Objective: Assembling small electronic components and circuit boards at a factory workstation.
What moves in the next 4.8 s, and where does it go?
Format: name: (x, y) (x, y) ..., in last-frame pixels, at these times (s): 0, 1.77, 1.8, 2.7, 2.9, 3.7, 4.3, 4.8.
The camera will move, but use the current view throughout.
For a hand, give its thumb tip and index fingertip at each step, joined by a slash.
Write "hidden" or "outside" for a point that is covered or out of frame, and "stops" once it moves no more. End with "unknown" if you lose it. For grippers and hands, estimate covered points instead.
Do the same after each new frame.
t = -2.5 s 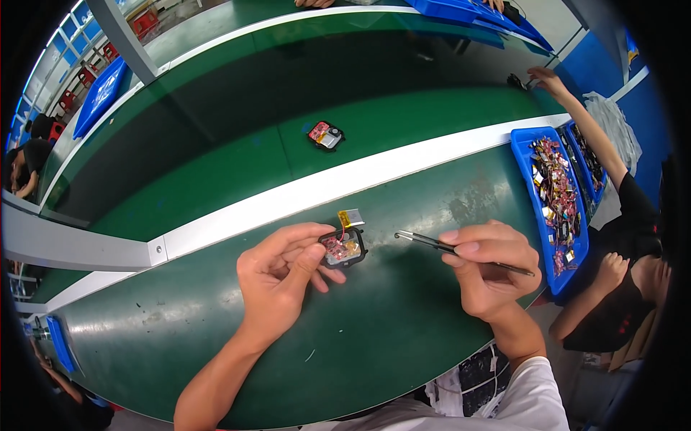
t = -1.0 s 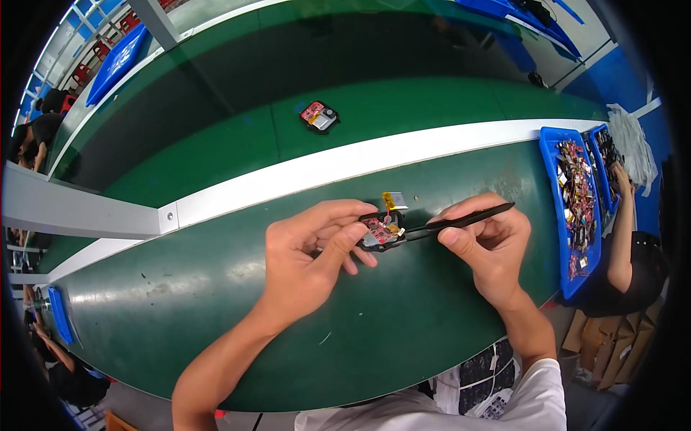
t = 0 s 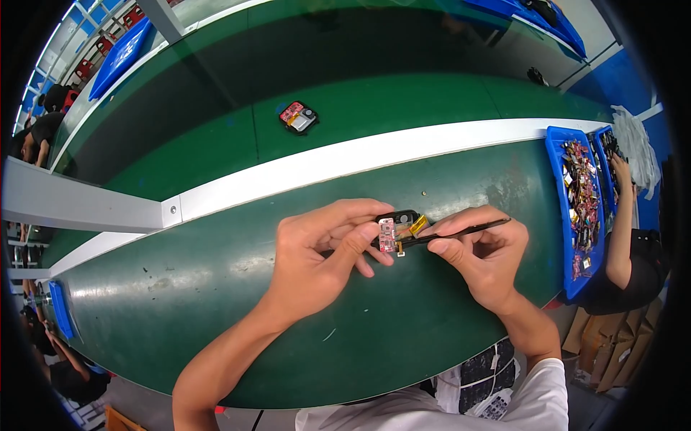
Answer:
black tweezers: (453, 233) (453, 244) (453, 244) (441, 264) (439, 262) (470, 196) (472, 170) (477, 159)
black watch case with circuit board and battery: (397, 231) (392, 229) (392, 229) (389, 223) (386, 220) (310, 102) stops
left hand: (373, 226)/(386, 207) (377, 224)/(383, 204) (377, 224)/(383, 204) (379, 225)/(383, 205) (376, 221)/(378, 205) (222, 101)/(214, 102) (193, 127)/(190, 123) (402, 186)/(404, 174)
right hand: (433, 240)/(447, 256) (429, 250)/(436, 235) (428, 250)/(436, 236) (422, 256)/(424, 255) (420, 253)/(418, 255) (456, 194)/(466, 186) (463, 172)/(469, 170) (465, 163)/(473, 155)

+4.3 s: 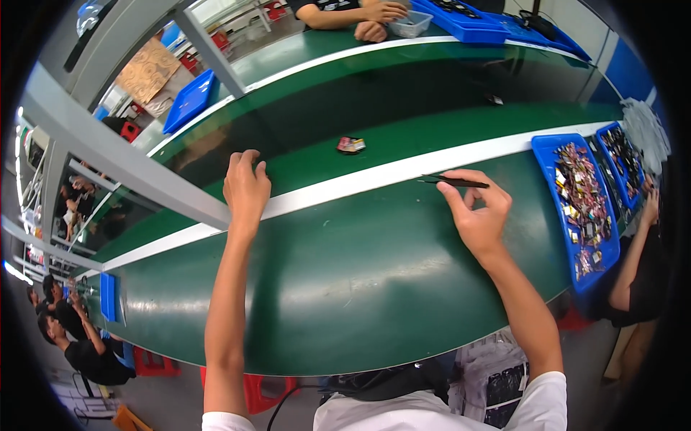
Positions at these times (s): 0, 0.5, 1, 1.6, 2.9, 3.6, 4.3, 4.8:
black tweezers: (453, 181) (460, 173) (461, 173) (473, 165) (466, 187) (464, 192) (465, 196) (460, 189)
left hand: (261, 163)/(257, 160) (409, 203)/(410, 193) (425, 196)/(419, 196) (429, 181)/(423, 181) (437, 191)/(426, 195) (440, 201)/(426, 200) (440, 209)/(430, 205) (422, 199)/(419, 195)
right hand: (447, 184)/(451, 181) (451, 178)/(456, 171) (460, 177)/(465, 170) (474, 164)/(473, 161) (457, 184)/(444, 195) (448, 190)/(450, 199) (449, 198)/(453, 209) (440, 189)/(440, 199)

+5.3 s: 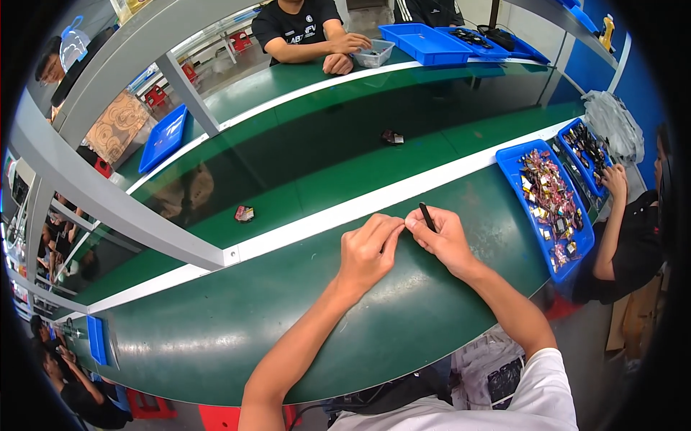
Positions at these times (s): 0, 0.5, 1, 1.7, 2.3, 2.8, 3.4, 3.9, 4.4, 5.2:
black tweezers: (429, 219) (429, 218) (430, 218) (431, 221) (430, 220) (425, 217) (409, 197) (400, 198) (398, 199) (415, 195)
black watch case with circuit board and battery: (392, 138) (392, 138) (392, 138) (392, 138) (392, 138) (392, 138) (392, 138) (392, 138) (423, 154) (409, 223)
left hand: (398, 225)/(400, 222) (391, 223)/(392, 220) (393, 226)/(394, 222) (403, 234)/(402, 227) (398, 230)/(401, 227) (389, 228)/(394, 213) (330, 179)/(327, 173) (317, 150)/(310, 153) (306, 156)/(306, 157) (347, 228)/(350, 222)
right hand: (408, 220)/(408, 229) (409, 221)/(401, 222) (409, 220)/(402, 225) (411, 221)/(408, 229) (409, 223)/(409, 232) (404, 220)/(409, 228) (394, 197)/(390, 203) (390, 200)/(390, 210) (390, 194)/(386, 212) (424, 177)/(412, 190)

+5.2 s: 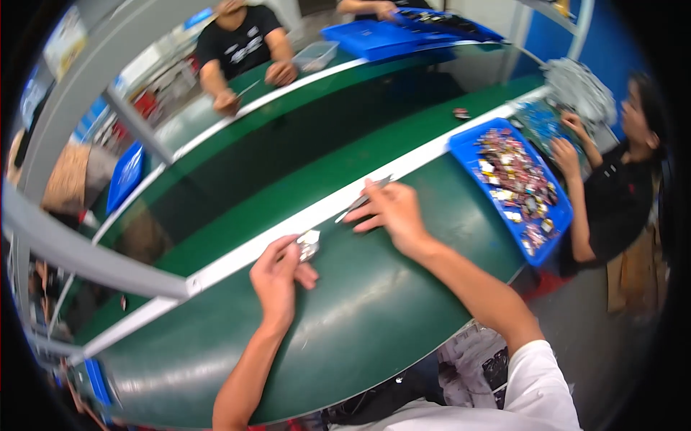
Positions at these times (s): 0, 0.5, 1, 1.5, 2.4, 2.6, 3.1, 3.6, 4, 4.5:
black tweezers: (363, 199) (362, 215) (358, 234) (359, 233) (358, 230) (357, 230) (358, 230) (358, 230) (358, 231) (361, 245)
left hand: (297, 244)/(301, 236) (311, 251)/(315, 241) stops
right hand: (369, 180)/(360, 194) (356, 222)/(358, 211) (348, 241)/(352, 232) (348, 241)/(353, 232) (349, 239)/(352, 235) (348, 238)/(351, 234) (348, 238)/(351, 235) (350, 238)/(351, 234) (349, 240)/(350, 234) (349, 253)/(352, 245)

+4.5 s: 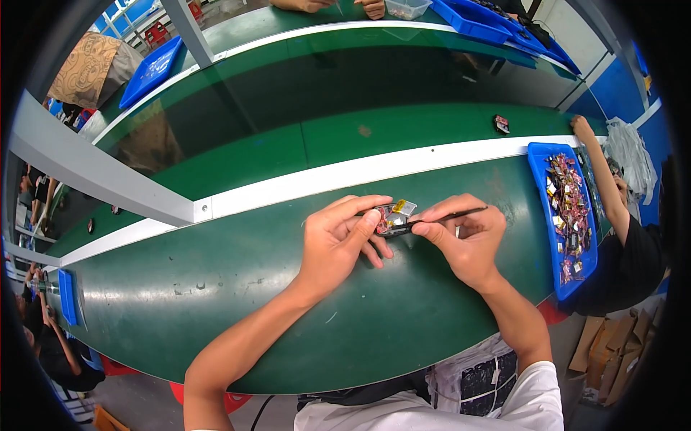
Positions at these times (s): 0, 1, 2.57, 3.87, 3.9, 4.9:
black tweezers: (434, 220) (436, 244) (430, 237) (414, 262) (416, 262) (428, 243)
left hand: (377, 213)/(390, 200) (371, 215)/(385, 203) (369, 217)/(384, 211) (376, 226)/(377, 213) (375, 226)/(375, 213) (373, 216)/(379, 194)
right hand: (416, 224)/(424, 216) (412, 241)/(418, 239) (411, 241)/(420, 230) (396, 250)/(394, 248) (397, 251)/(395, 248) (400, 241)/(409, 236)

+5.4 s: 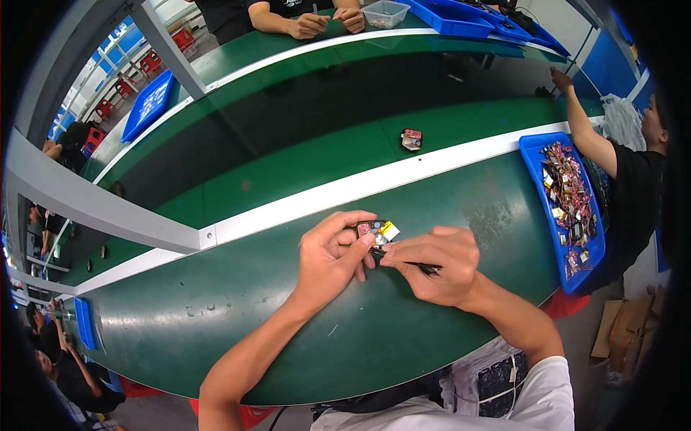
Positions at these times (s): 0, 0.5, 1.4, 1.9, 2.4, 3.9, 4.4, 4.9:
black tweezers: (412, 262) (412, 265) (401, 226) (391, 224) (379, 227) (425, 212) (421, 209) (424, 205)
black watch case with circuit board and battery: (374, 234) (377, 239) (269, 143) (240, 160) stops
black watch case with circuit board and battery: (411, 139) (411, 139) (411, 139) (406, 153) (386, 161) (370, 219) (375, 219) (379, 221)
left hand: (370, 236)/(373, 217) (369, 237)/(376, 221) (271, 137)/(253, 138) (366, 143)/(369, 138) (316, 151)/(317, 152) (365, 208)/(371, 196) (369, 212)/(371, 199) (370, 216)/(375, 201)
right hand: (390, 258)/(394, 258) (391, 259)/(392, 261) (386, 229)/(398, 221) (377, 230)/(386, 221) (367, 233)/(375, 225) (406, 217)/(414, 207) (405, 214)/(414, 205) (410, 211)/(413, 204)

